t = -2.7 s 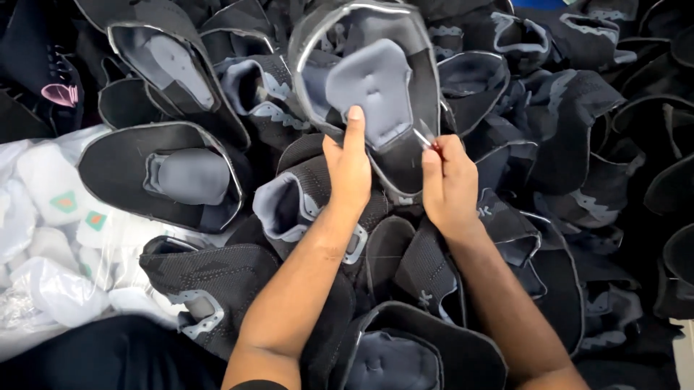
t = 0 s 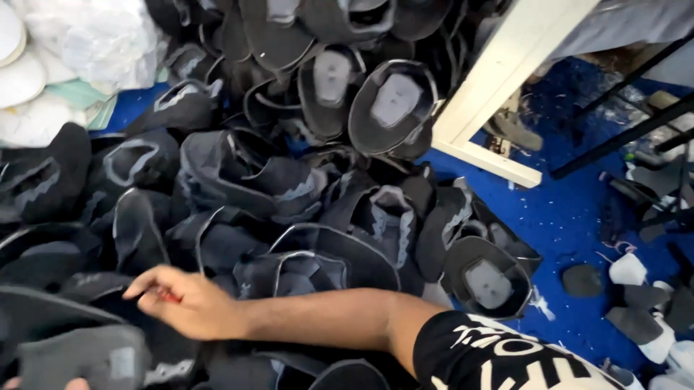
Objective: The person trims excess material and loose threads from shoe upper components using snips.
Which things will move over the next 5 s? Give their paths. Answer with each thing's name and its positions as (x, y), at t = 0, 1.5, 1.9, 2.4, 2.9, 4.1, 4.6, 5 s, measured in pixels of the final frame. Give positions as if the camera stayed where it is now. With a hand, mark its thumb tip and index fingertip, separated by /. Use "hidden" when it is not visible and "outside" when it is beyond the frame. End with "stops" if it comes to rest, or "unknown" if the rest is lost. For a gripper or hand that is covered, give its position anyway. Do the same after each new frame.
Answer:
red-handled thread snips: (166, 294) (142, 329) (143, 328) (145, 329) (144, 329) (152, 330) (155, 298) (149, 334)
black shoe upper with grey eyelets and labelled tongue: hidden (29, 321) (48, 318) (47, 319) (48, 319) (64, 310) (72, 302) (59, 313)
right hand: (144, 301)/(138, 293) (142, 344)/(136, 323) (140, 342)/(142, 324) (141, 341)/(141, 324) (141, 341)/(144, 323) (149, 345)/(163, 326) (155, 310)/(172, 307) (147, 350)/(162, 333)

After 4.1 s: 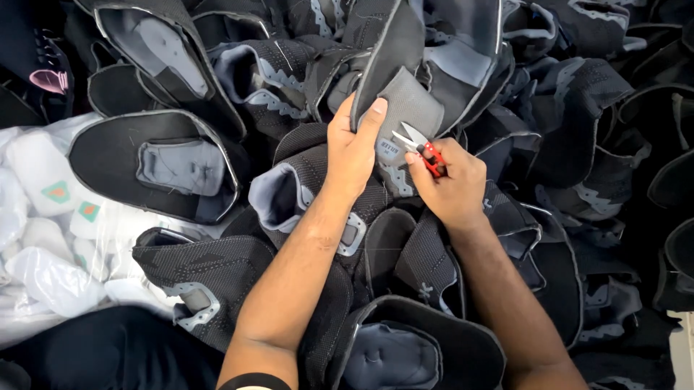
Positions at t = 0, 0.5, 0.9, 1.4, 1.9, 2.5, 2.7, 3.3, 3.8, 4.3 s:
red-handled thread snips: (423, 151) (444, 135) (420, 150) (419, 158) (433, 154) (416, 163) (414, 159) (421, 152) (427, 148) (492, 138)
black shoe upper with grey eyelets and labelled tongue: (425, 76) (429, 76) (426, 75) (436, 80) (427, 80) (422, 80) (435, 82) (425, 79) (420, 79) (447, 87)
left hand: (380, 104)/(387, 94) (375, 104)/(382, 92) (384, 106)/(386, 87) (394, 113)/(394, 90) (375, 101)/(385, 90) (385, 111)/(382, 83) (390, 113)/(392, 86) (376, 106)/(377, 84) (372, 105)/(373, 85) (392, 136)/(396, 107)
right hand: (410, 156)/(429, 156) (436, 141)/(439, 151) (408, 157)/(424, 159) (407, 164)/(420, 159) (425, 161)/(434, 167) (403, 168)/(417, 164) (404, 169)/(423, 173) (415, 162)/(429, 168) (418, 162)/(429, 168) (479, 141)/(474, 134)

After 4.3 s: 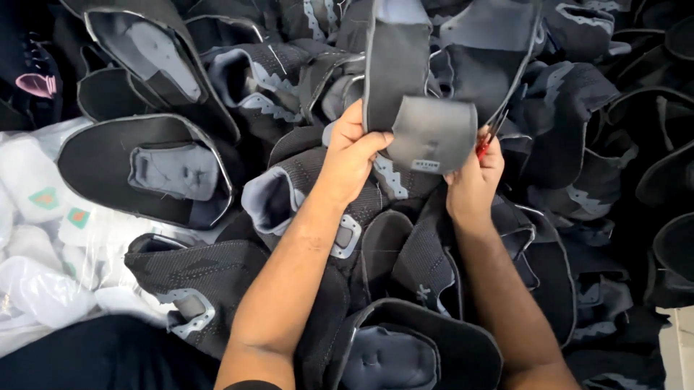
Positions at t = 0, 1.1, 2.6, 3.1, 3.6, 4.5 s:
red-handled thread snips: (487, 138) (492, 143) (519, 123) (521, 124) (519, 123) (517, 130)
black shoe upper with grey eyelets and labelled tongue: (442, 87) (408, 141) (442, 124) (443, 125) (440, 126) (422, 136)
left hand: (387, 136)/(391, 107) (323, 103)/(351, 57) (402, 163)/(412, 130) (404, 165)/(412, 132) (403, 165)/(413, 134) (370, 125)/(390, 122)
right hand: (474, 141)/(469, 133) (481, 140)/(457, 133) (511, 139)/(458, 117) (509, 143)/(461, 118) (508, 144)/(458, 121) (509, 143)/(466, 111)

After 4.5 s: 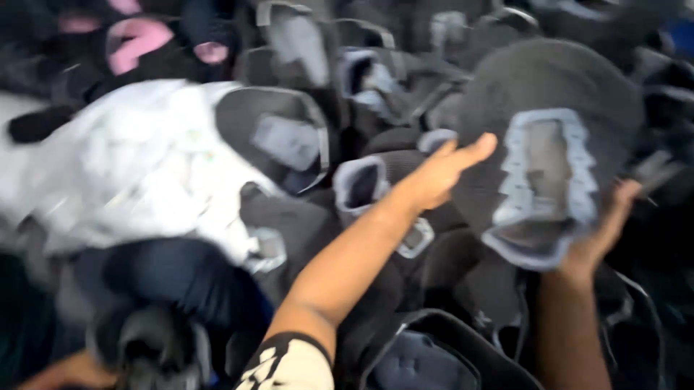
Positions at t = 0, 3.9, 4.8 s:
red-handled thread snips: (648, 179) hidden outside
black shoe upper with grey eyelets and labelled tongue: (548, 152) (345, 236) (345, 236)
black shoe upper with grey logo: hidden (569, 357) outside
left hand: (486, 139)/(504, 143) (526, 379)/(446, 352) outside/(590, 353)
right hand: (636, 188)/(591, 149) (605, 146)/(590, 147) outside

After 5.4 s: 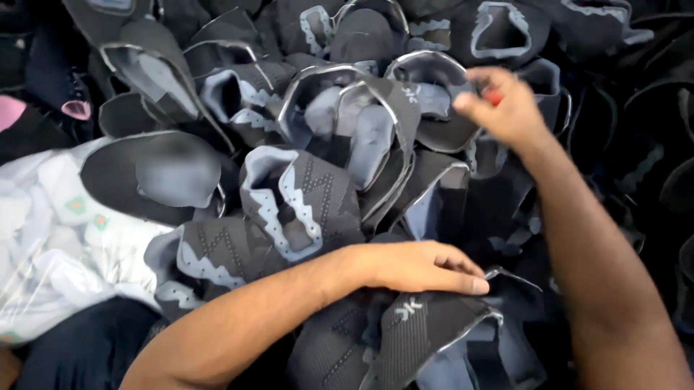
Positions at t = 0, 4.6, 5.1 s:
black shoe upper with grey lining: hidden (399, 85) (388, 103)
left hand: (480, 289)/(472, 296) (393, 86)/(379, 93) (394, 143)/(389, 132)

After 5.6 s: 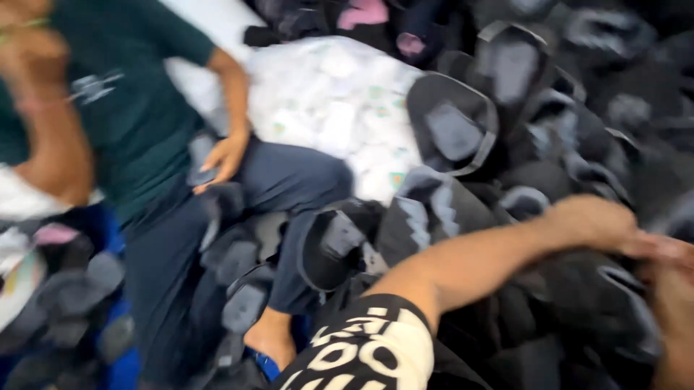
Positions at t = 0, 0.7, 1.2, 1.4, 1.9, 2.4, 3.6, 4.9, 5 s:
red-handled thread snips: hidden (622, 266) (627, 274) (601, 270) (590, 255) (578, 253) outside outside outside
black shoe upper with grey lining: (670, 211) (634, 208) (629, 217) (611, 191) (616, 191) (624, 191) (692, 231) outside outside
left hand: (646, 253)/(611, 245) (625, 205)/(596, 213) (611, 239)/(601, 223) (611, 210)/(598, 208) (619, 208)/(599, 208) (616, 200)/(611, 199) (648, 193)/(660, 208) (692, 245)/outside (693, 246)/outside
right hand: (650, 247)/(626, 249) (633, 276)/(619, 284) (618, 281)/(610, 287) (600, 277)/(600, 294) (587, 250)/(592, 269) (582, 258)/(574, 274) outside outside outside

